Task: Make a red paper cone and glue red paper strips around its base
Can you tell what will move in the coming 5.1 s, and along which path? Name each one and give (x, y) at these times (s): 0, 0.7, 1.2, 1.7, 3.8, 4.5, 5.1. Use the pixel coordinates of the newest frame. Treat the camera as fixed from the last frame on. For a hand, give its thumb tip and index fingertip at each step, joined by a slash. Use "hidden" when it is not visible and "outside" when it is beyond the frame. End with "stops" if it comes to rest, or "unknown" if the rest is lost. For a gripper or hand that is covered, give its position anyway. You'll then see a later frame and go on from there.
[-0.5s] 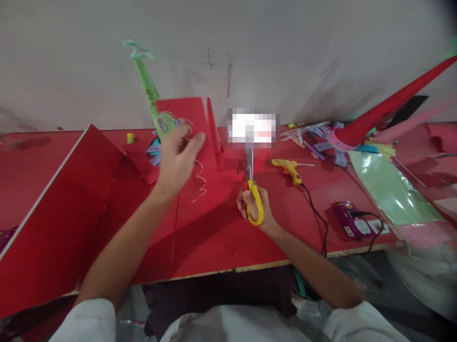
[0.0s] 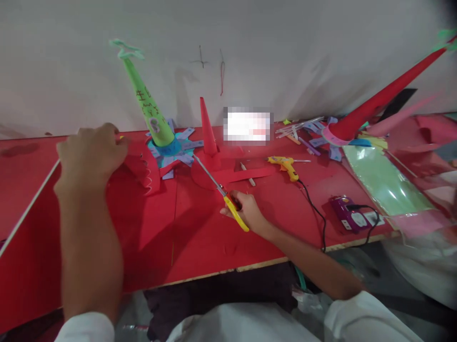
yellow-handled scissors: (224, 195) (215, 186) (220, 199) (209, 200) (222, 188) (252, 173) (261, 167)
red paper with large curved cutout: hidden hidden hidden hidden hidden (231, 167) (249, 166)
left hand: (130, 137)/(117, 135) (218, 219)/(230, 220) (199, 187)/(214, 188) (131, 144)/(125, 144) unknown
right hand: (216, 209)/(230, 206) (226, 202)/(224, 194) (222, 205)/(222, 195) (222, 208)/(220, 200) (228, 200)/(230, 194) (234, 190)/(245, 179) (250, 175)/(257, 180)

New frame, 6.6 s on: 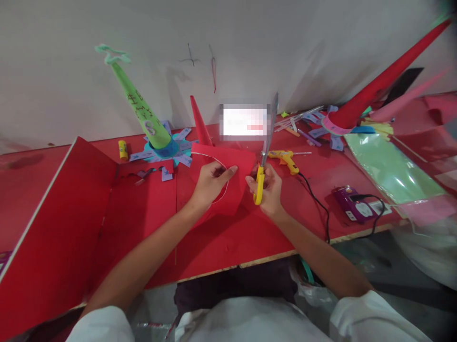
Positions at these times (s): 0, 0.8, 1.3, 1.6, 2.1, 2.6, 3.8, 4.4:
yellow-handled scissors: (262, 164) (267, 162) (266, 162) (266, 162) (259, 166) (242, 172) stops
red paper with large curved cutout: (238, 166) (239, 167) (238, 167) (238, 167) (230, 161) (213, 148) (207, 142) (206, 142)
left hand: (240, 166)/(225, 179) (237, 167)/(225, 178) (240, 168)/(226, 180) (239, 168)/(225, 180) (232, 160)/(219, 174) (211, 145)/(201, 159) (202, 141)/(199, 161) (201, 141)/(199, 161)
right hand: (244, 176)/(255, 174) (246, 174)/(256, 171) (246, 174)/(256, 171) (247, 174)/(256, 171) (242, 177)/(252, 174) (228, 188)/(241, 179) (225, 191)/(238, 184) (228, 189)/(239, 182)

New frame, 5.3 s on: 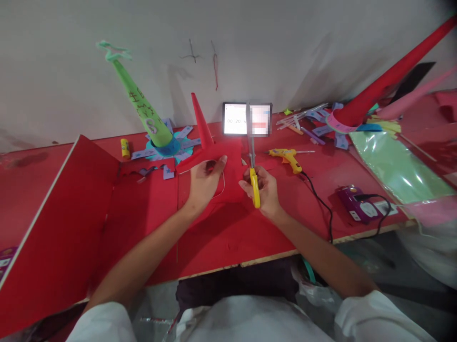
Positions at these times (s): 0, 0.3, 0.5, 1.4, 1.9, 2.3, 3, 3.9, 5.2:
yellow-handled scissors: (253, 168) (256, 169) (260, 167) (243, 177) (229, 188) (224, 191) (224, 193) stops
red paper with large curved cutout: (230, 157) (232, 155) (236, 157) (149, 95) (82, 80) (39, 68) (30, 62) (85, 80) (94, 84)
left hand: (229, 155)/(220, 173) (234, 157)/(219, 176) (239, 162)/(225, 177) (169, 124)/(166, 148) (133, 112)/(129, 137) (104, 111)/(110, 132) (105, 113)/(110, 130) (132, 115)/(139, 140) (140, 113)/(142, 140)
right hand: (235, 182)/(247, 177) (237, 180)/(249, 177) (241, 177)/(251, 174) (239, 186)/(243, 189) (222, 207)/(234, 200) (219, 210)/(235, 202) (219, 212)/(237, 203) (215, 211)/(229, 204) (214, 212)/(228, 204)

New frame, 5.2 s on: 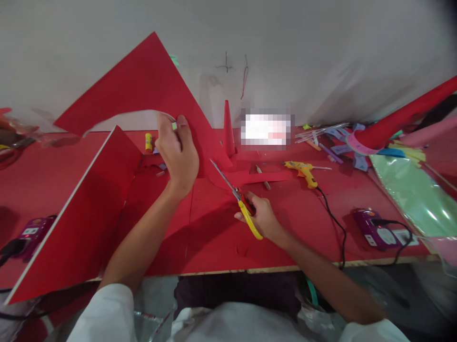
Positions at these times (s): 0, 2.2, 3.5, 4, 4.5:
red paper with large curved cutout: (156, 84) (190, 101) (214, 116) (218, 120) (222, 124)
left hand: (185, 112)/(180, 135) (205, 127)/(198, 145) (221, 140)/(213, 156) (224, 145)/(217, 156) (221, 145)/(219, 156)

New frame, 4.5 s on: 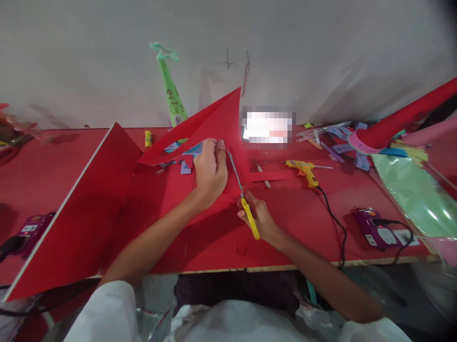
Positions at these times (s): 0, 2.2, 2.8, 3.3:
red paper with large curved cutout: (223, 122) (233, 130) (233, 128) (240, 133)
left hand: (222, 142)/(219, 154) (232, 148)/(228, 160) (232, 147)/(229, 161) (239, 156)/(237, 166)

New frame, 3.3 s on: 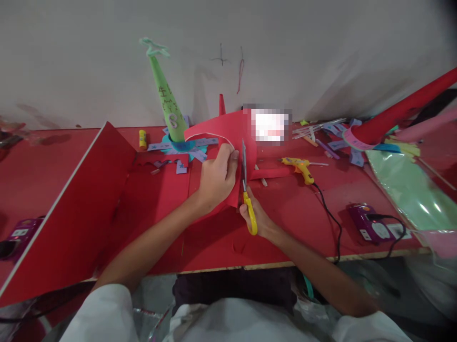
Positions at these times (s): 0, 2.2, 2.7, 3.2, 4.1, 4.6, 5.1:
red paper with large curved cutout: (234, 131) (232, 131) (240, 143) (244, 150) (241, 149) (223, 139) (147, 165)
left hand: (233, 155)/(231, 164) (231, 145)/(223, 158) (242, 157)/(233, 169) (249, 163)/(238, 174) (248, 162)/(238, 174) (229, 150)/(220, 164) (143, 107)/(107, 80)

